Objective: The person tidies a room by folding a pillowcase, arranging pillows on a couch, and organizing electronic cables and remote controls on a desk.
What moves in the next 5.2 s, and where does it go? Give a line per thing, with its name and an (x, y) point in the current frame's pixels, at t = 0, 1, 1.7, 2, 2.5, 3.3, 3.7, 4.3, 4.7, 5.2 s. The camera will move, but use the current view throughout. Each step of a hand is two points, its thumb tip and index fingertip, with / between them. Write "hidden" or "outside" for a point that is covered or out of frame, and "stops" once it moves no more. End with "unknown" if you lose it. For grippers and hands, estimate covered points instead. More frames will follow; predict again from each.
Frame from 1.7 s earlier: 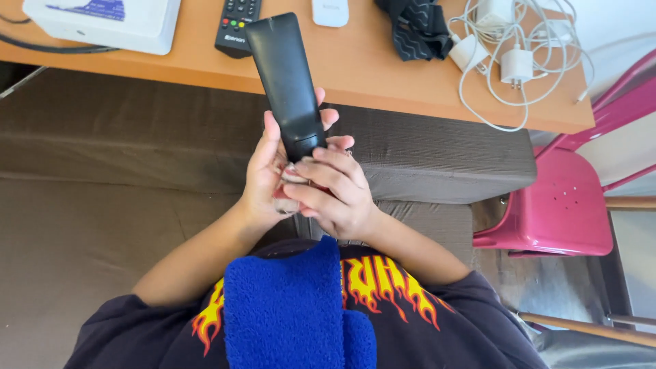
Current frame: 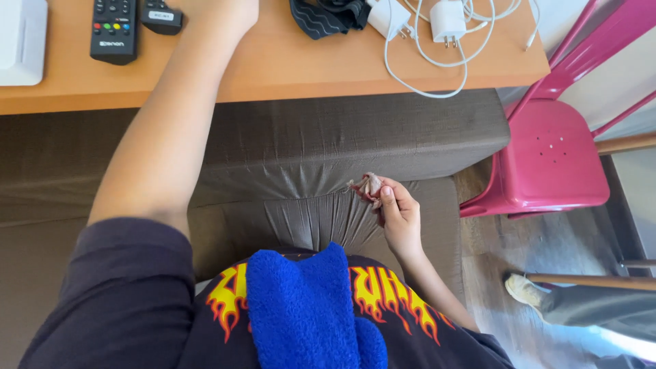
short black remote control: (163, 10) (163, 10) (163, 10) (163, 10) (163, 10) outside outside outside (179, 1) outside
white remote control: hidden (196, 154) (128, 145) (86, 126) outside outside outside outside outside outside
long black remote control: (114, 23) (114, 23) (114, 23) (114, 23) (114, 23) (114, 23) outside outside (138, 6) outside
red and white wiping cloth: (369, 189) (130, 122) (126, 115) (140, 184) (301, 185) (373, 201) (372, 206) (351, 207) (346, 206) (324, 192)
left hand: outside (147, 161)/(210, 156) (85, 186)/(93, 122) (63, 177)/(39, 120) (229, 31)/outside outside outside (211, 8)/outside (209, 11)/outside (159, 101)/(124, 76)
right hand: (385, 189)/(373, 181) (132, 168)/(99, 123) (131, 134)/(116, 84) (142, 202)/(132, 151) (299, 187)/(299, 158) (373, 199)/(370, 180) (370, 203)/(367, 185) (350, 207)/(345, 190) (343, 206)/(338, 190) (324, 199)/(326, 183)

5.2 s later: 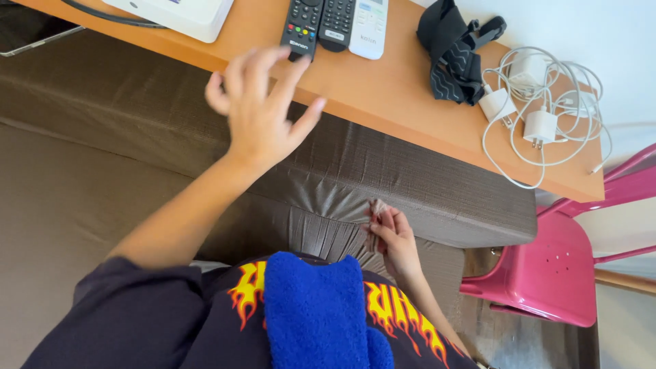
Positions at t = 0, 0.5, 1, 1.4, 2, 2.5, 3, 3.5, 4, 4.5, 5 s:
red and white wiping cloth: (376, 218) (356, 132) (354, 134) (360, 138) (370, 147) (366, 140) (369, 142) (374, 148) (372, 152) (385, 125) (414, 69)
left hand: (319, 94)/(302, 63) (168, 147)/(161, 143) (56, 61)/(13, 31) outside outside (17, 8)/outside (75, 25)/outside outside outside (172, 89)/(132, 58) (209, 114)/(210, 107)
right hand: (375, 224)/(380, 211) (348, 146)/(367, 124) (344, 144)/(362, 126) (348, 139)/(367, 139) (357, 149)/(377, 139) (355, 141)/(377, 135) (357, 143)/(380, 138) (359, 147)/(384, 143) (363, 146)/(381, 144) (372, 145)/(374, 144) (413, 101)/(420, 69)

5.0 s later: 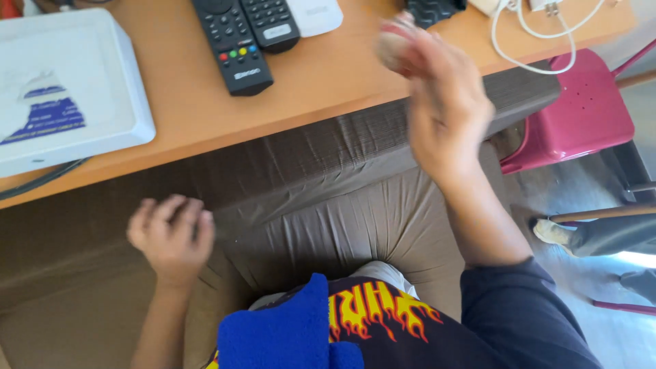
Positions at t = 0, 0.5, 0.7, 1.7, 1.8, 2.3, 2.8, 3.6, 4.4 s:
red and white wiping cloth: (400, 47) (331, 69) (380, 52) (297, 85) (296, 95) (82, 12) (40, 138) (9, 98) outside
white set-top box with torn label: (64, 90) (64, 90) (64, 90) (64, 90) (64, 90) (53, 95) (63, 84) (50, 94) (53, 79)
left hand: (196, 210)/(191, 203) (299, 107)/(273, 75) (301, 110)/(268, 76) (294, 124)/(265, 75) (293, 124)/(263, 76) (142, 132)/outside (137, 143)/outside (59, 176)/outside (76, 167)/outside
right hand: (417, 84)/(410, 45) (355, 88)/(327, 65) (390, 71)/(375, 45) (301, 115)/(285, 83) (309, 120)/(288, 87) (82, 16)/(48, 16) (104, 139)/(36, 140) (52, 100)/outside outside

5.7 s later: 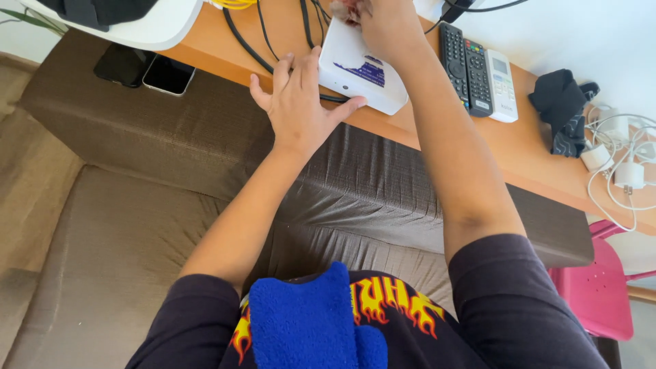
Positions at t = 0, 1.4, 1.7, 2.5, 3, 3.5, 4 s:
red and white wiping cloth: hidden (391, 93) (407, 101) (549, 159) (553, 161) (557, 167) (552, 172)
white set-top box with torn label: (363, 68) (367, 53) (368, 54) (358, 53) (349, 51) (346, 48) (344, 57)
left hand: (366, 98)/(315, 52) (362, 96)/(317, 49) (367, 96)/(320, 47) (361, 94)/(311, 50) (353, 94)/(301, 60) (340, 82)/(321, 50) (315, 136)/(279, 155)

